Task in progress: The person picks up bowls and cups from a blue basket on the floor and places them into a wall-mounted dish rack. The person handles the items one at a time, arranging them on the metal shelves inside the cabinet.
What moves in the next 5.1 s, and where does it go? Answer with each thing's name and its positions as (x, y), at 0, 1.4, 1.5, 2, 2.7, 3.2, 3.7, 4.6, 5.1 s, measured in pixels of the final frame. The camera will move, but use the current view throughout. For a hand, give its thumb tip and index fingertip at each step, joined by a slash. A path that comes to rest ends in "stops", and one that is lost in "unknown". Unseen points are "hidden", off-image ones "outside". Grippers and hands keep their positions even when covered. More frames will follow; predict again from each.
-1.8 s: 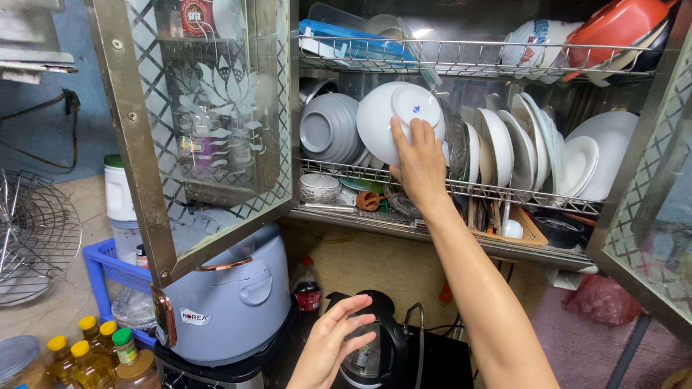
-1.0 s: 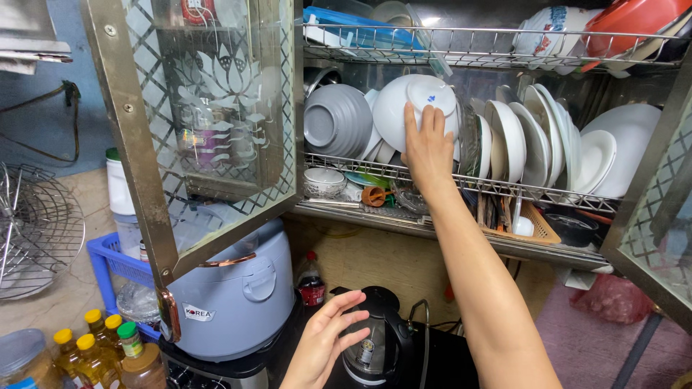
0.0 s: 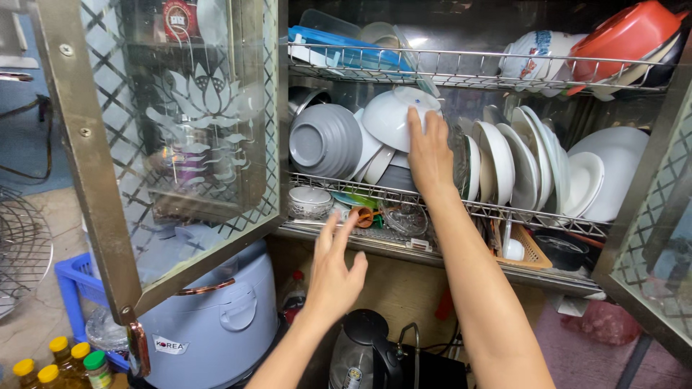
white bowl with blue mark: (399, 117) (402, 103) (405, 104) (406, 106) (411, 110) stops
left hand: (360, 257)/(354, 217) (369, 187)/(352, 156) (368, 188)/(352, 156) (355, 197)/(343, 166) (351, 262)/(334, 228) outside outside outside outside
right hand: (419, 145)/(413, 111) (412, 139)/(413, 104) (409, 142)/(413, 106) (401, 149)/(425, 112) (369, 254)/(364, 219) outside/(318, 367) outside outside outside

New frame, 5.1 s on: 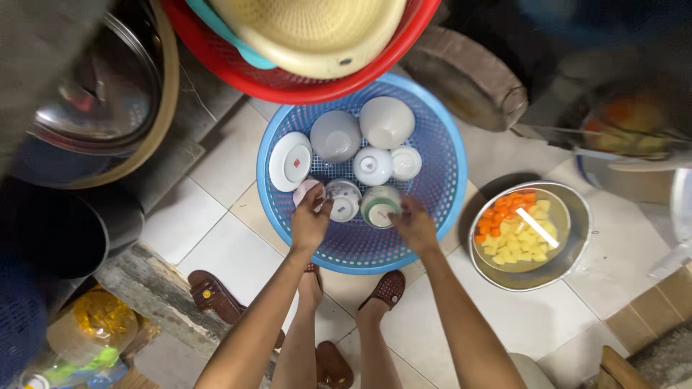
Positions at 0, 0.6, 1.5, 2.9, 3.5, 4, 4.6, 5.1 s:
large off-white bowl: (386, 121) (383, 117) (406, 143) hidden hidden hidden hidden hidden
small grey bowl: (335, 136) (333, 131) (348, 129) hidden hidden hidden hidden hidden
left hand: (329, 200)/(320, 185) (325, 159)/(322, 146) (356, 151)/(324, 117) unknown
right hand: (390, 216)/(400, 200) (381, 139)/(417, 121) (399, 171)/(430, 159) unknown

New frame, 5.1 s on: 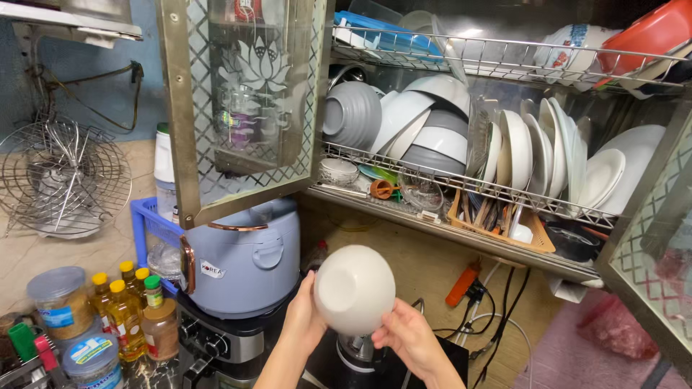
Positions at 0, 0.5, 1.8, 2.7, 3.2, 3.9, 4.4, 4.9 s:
large off-white bowl: (355, 289) (415, 132) (434, 121) (400, 109) (417, 63) outside outside (451, 9)
clear plastic lid: (446, 49) (446, 49) (446, 49) (446, 49) (437, 36) (424, 17) outside (413, 1)
left hand: (310, 274)/(332, 273) (369, 201)/(353, 171) (368, 141)/(347, 99) (356, 102)/(378, 98) (375, 66)/(402, 63) (447, 26)/(439, 36) (426, 29)/(416, 27) (428, 22)/outside
right hand: (385, 313)/(374, 306) (427, 163)/(421, 160) (444, 147)/(437, 143) (429, 130)/(425, 124) (453, 71)/(440, 39) (497, 20)/outside (458, 24)/outside (430, 32)/outside

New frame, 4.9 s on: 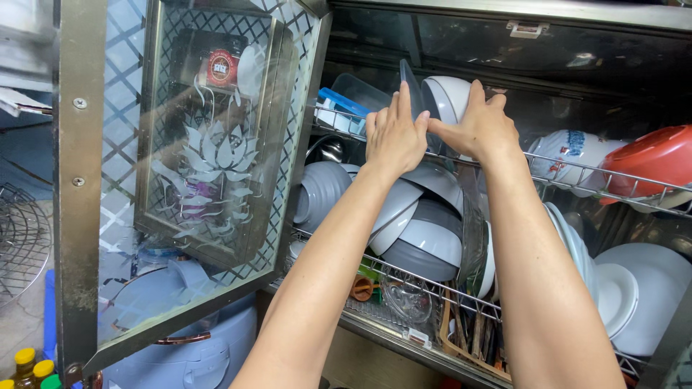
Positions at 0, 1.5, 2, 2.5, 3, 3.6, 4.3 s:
left hand: (426, 114)/(400, 82) (266, 383)/(271, 338) outside outside outside outside outside
right hand: (428, 126)/(483, 80) outside/(267, 357) outside outside outside outside outside

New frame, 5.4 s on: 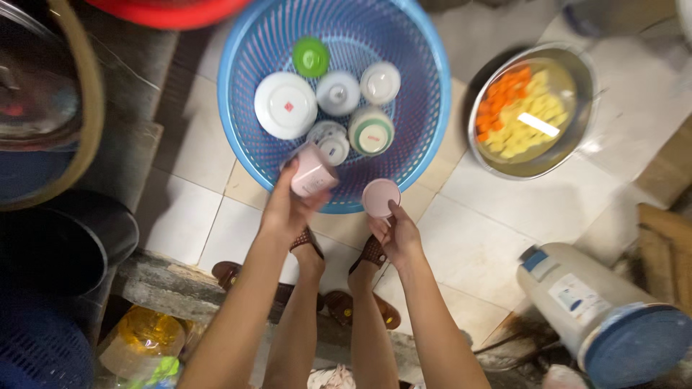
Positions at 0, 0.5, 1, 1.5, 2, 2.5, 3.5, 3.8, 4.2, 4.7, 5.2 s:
pink mug: (313, 171) outside hidden hidden hidden hidden hidden hidden hidden hidden hidden
round pink mug lid: (381, 198) outside hidden hidden hidden hidden hidden hidden hidden hidden hidden
left hand: (293, 164)/(305, 163) outside unknown
right hand: (393, 203)/(381, 201) outside unknown

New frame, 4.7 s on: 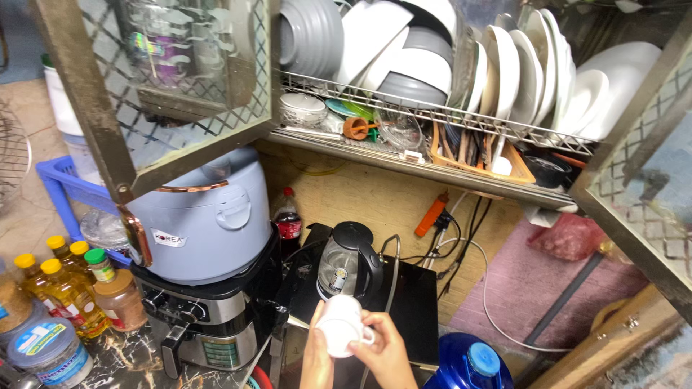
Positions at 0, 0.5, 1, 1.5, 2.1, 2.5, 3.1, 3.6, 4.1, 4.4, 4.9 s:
pink mug: (342, 325) (376, 157) (372, 131) (335, 156) (279, 252) (314, 165) outside outside outside outside outside
round pink mug lid: (336, 334) (371, 163) (366, 135) (338, 158) (286, 229) (323, 141) outside outside outside outside hidden
left hand: (312, 329)/(323, 303) (326, 320)/(335, 311) (323, 327)/(330, 319) (310, 302)/(304, 283) (304, 249)/(258, 206) (306, 165)/(281, 130) (351, 139)/(325, 98) (349, 139)/(324, 94) (349, 138)/(325, 96) (349, 140)/(324, 97) (343, 152)/(323, 111)
right hand: (351, 344)/(363, 322) (386, 172)/(401, 155) (376, 137)/(398, 122) (351, 159)/(361, 144) (312, 257)/(304, 225) (338, 174)/(339, 150) outside outside outside outside (311, 108)/(300, 64)

